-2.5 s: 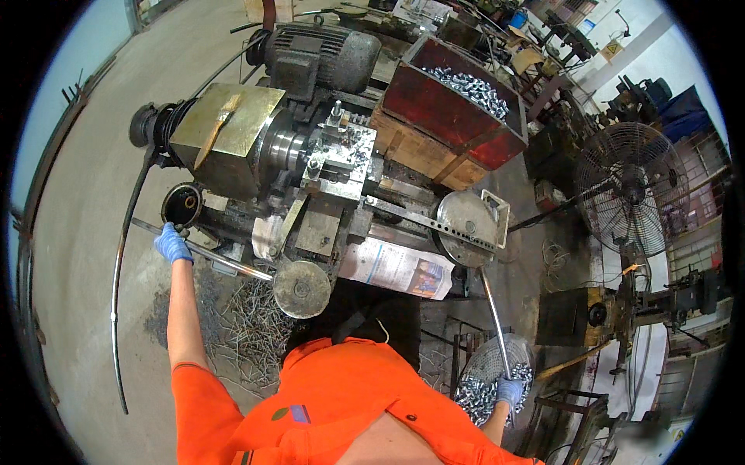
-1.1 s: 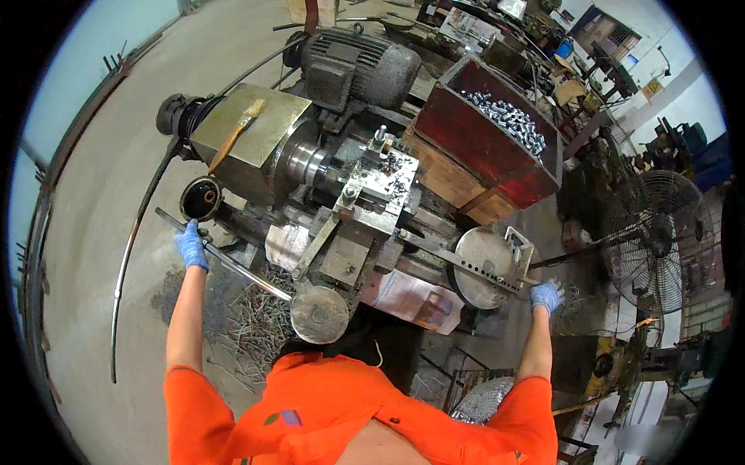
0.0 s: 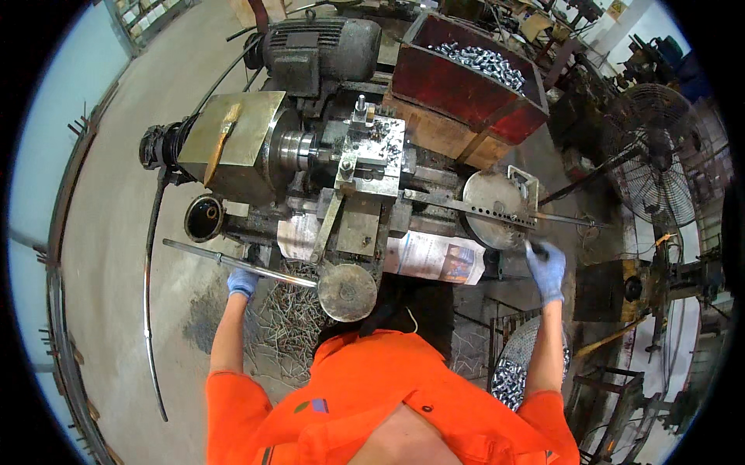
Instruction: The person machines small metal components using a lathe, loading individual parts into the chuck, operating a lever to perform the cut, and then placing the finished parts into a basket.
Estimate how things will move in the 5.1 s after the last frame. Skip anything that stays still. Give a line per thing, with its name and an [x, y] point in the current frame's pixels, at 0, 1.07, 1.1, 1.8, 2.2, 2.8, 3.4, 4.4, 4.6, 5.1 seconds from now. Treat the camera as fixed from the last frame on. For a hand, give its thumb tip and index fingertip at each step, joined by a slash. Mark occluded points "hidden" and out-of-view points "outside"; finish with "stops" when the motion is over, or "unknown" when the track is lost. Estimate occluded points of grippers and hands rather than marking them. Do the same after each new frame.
long curved clamp lever: [148, 279] [169, 243] [167, 241] hidden hidden [150, 234] [169, 247] [175, 286] [177, 284] [138, 260]
small metal part: hidden hidden hidden hidden hidden hidden [494, 216] [307, 161] [317, 164] [316, 155]
left hand: [254, 269]/[247, 269] [182, 280]/[178, 287] [180, 276]/[176, 281] [173, 259]/[175, 269] [177, 251]/[178, 262] [159, 257]/[159, 271] [179, 264]/[175, 265] [186, 316]/[175, 314] [178, 315]/[171, 312] [133, 286]/[130, 283]
right hand: [526, 247]/[532, 244] [302, 171]/[323, 158] [303, 168]/[328, 156] [514, 219]/[525, 210] [525, 353]/[539, 356] [529, 343]/[537, 343] [488, 239]/[493, 222] [301, 178]/[313, 159] [307, 182]/[324, 164] [307, 176]/[323, 160]

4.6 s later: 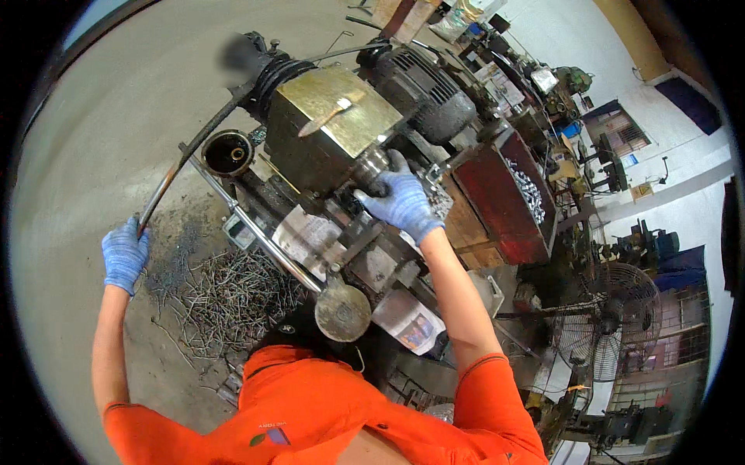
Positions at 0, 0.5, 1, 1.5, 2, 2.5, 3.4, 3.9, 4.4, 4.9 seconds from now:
long curved clamp lever: [157, 195] [134, 141] [139, 175] stops
long steel lever with disc hub: [512, 339] [512, 339] [512, 339] [512, 339] [512, 339] [506, 337] [466, 385] [460, 388] stops
wooden-handled brush: [331, 114] [331, 114] [332, 104] [385, 195] [341, 112] [333, 122] stops
lathe carriage with tool block: [435, 195] [435, 195] [435, 195] [435, 195] [435, 195] [401, 205] [401, 202] stops
small metal part: [375, 187] [377, 179] [390, 184] stops
left hand: [138, 227]/[131, 218] [110, 162]/[109, 157] [323, 131]/[323, 105] [373, 208]/[373, 197] [318, 138]/[318, 117] [209, 228]/[201, 227] [185, 172]/[186, 179] [207, 163]/[202, 171] [219, 174]/[221, 185] [218, 174]/[217, 182]
right hand: [361, 197]/[381, 191] [363, 192]/[380, 187] [420, 312]/[429, 308] [435, 344]/[439, 343] [484, 335]/[488, 336] [492, 340]/[509, 333] [461, 428]/[467, 431] [454, 437]/[458, 442] stops

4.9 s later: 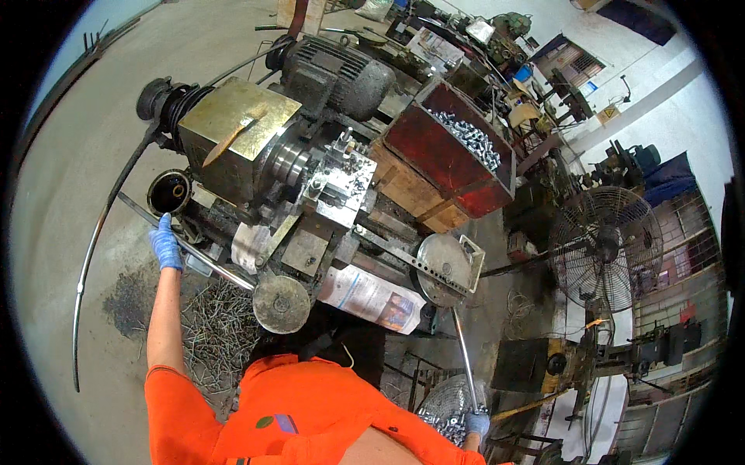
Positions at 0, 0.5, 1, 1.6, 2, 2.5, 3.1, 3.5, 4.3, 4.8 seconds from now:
long steel lever with disc hub: [466, 358] [464, 359] [462, 360] [461, 360] [460, 362] [459, 362] [460, 356] [491, 297] [503, 298] [503, 298]
left hand: [166, 213]/[169, 220] [165, 213]/[170, 221] [164, 212]/[169, 219] [164, 212]/[171, 221] [164, 211]/[171, 220] [164, 212]/[170, 221] [161, 214]/[166, 221] [166, 217]/[174, 228] [199, 257]/[191, 256] [156, 243]/[154, 236]
right hand: [470, 411]/[477, 415] [469, 412]/[476, 417] [464, 411]/[476, 416] [466, 414]/[473, 419] [462, 417]/[470, 425] [458, 420]/[469, 426] [457, 367]/[468, 370] [487, 298]/[504, 294] [438, 339]/[446, 342] [374, 211]/[386, 204]

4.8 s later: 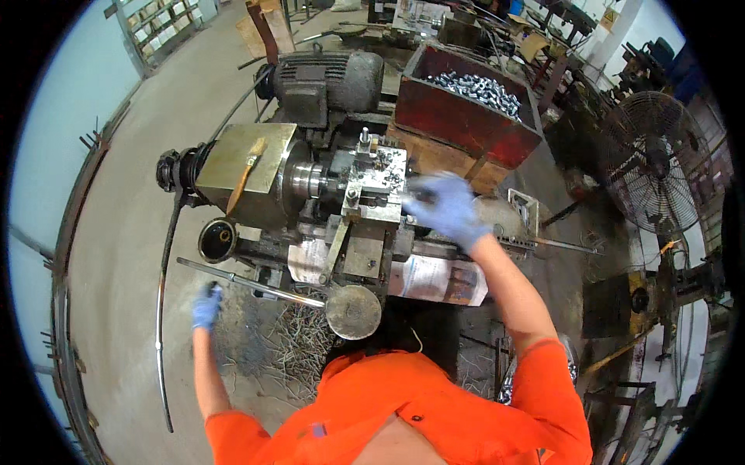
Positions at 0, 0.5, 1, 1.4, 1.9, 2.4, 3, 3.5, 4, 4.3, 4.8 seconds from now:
long curved clamp lever: [162, 285] [178, 287] [174, 268] [167, 235] [175, 226] [177, 231] [177, 321] stops
small metal part: [333, 184] [347, 162] [363, 138] hidden hidden hidden hidden hidden hidden hidden hidden
small metal part: hidden hidden hidden hidden hidden hidden [534, 313] [415, 270] [380, 251] [339, 218] [318, 187]
left hand: [216, 294]/[213, 289] [190, 326]/[185, 337] [187, 302]/[185, 304] [181, 290]/[183, 299] [191, 275]/[193, 284] [186, 281]/[189, 289] [196, 259]/[194, 251] [418, 268]/[411, 272] [380, 238]/[379, 244] [287, 247]/[286, 244] [175, 341]/[171, 344]
right hand: [399, 201]/[410, 189] [301, 204]/[318, 192] [360, 134]/[388, 136] [463, 220]/[474, 205] [524, 367]/[534, 369] [530, 363]/[538, 367] [522, 323]/[526, 320] [414, 310]/[412, 286] [371, 285]/[376, 258] [333, 240]/[344, 222] [311, 206]/[329, 190]

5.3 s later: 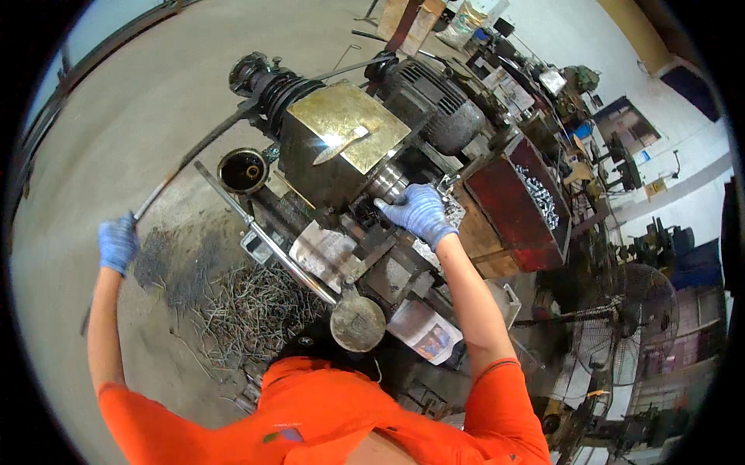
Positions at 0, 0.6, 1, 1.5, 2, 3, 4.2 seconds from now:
long steel lever with disc hub: [527, 352] [527, 352] [527, 352] [527, 352] [529, 353] [485, 380] [477, 395]
wooden-handled brush: [346, 142] [346, 142] [370, 160] [381, 217] [353, 128] [348, 139] [348, 139]
lathe carriage with tool block: [446, 215] [446, 215] [446, 215] [446, 215] [446, 215] [412, 214] [423, 214]
left hand: [134, 224]/[131, 223] [234, 141]/[225, 111] [358, 175]/[361, 152] [379, 225]/[378, 214] [329, 152]/[325, 127] [232, 226]/[228, 220] [226, 179]/[224, 191]
right hand: [379, 206]/[398, 205] [429, 245]/[439, 244] [458, 353]/[463, 354] [455, 356]/[460, 354] [511, 340]/[518, 339] [492, 415]/[497, 418] [470, 447]/[473, 452]

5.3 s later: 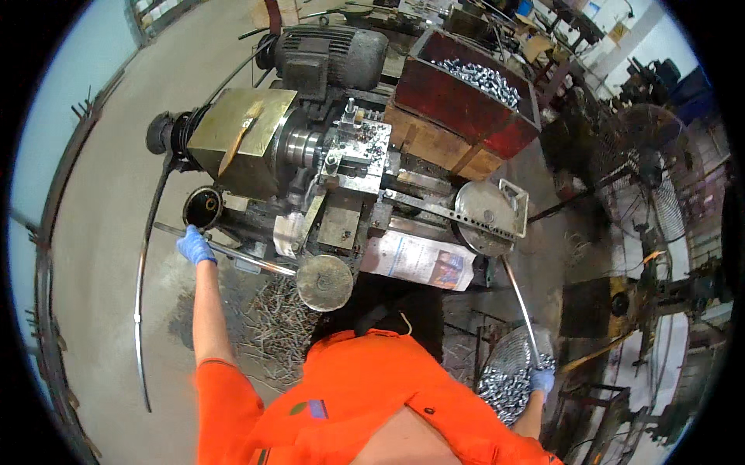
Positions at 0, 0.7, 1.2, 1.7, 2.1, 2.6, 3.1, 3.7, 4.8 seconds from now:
long steel lever with disc hub: [521, 308] [518, 315] [516, 314] [515, 318] [514, 316] [514, 307] [544, 245] [553, 221] [553, 221]
left hand: [191, 224]/[196, 229] [191, 224]/[195, 226] [190, 223]/[195, 225] [192, 222]/[196, 223] [192, 223]/[197, 224] [191, 224]/[196, 226] [192, 228]/[197, 233] [200, 225]/[204, 229] [249, 249]/[242, 251]
right hand: [534, 366]/[543, 370] [531, 373]/[538, 376] [528, 376]/[538, 377] [526, 378]/[531, 383] [522, 379]/[532, 383] [513, 332]/[527, 332] [551, 246]/[562, 244] [435, 222]/[433, 221] [451, 324]/[460, 320]

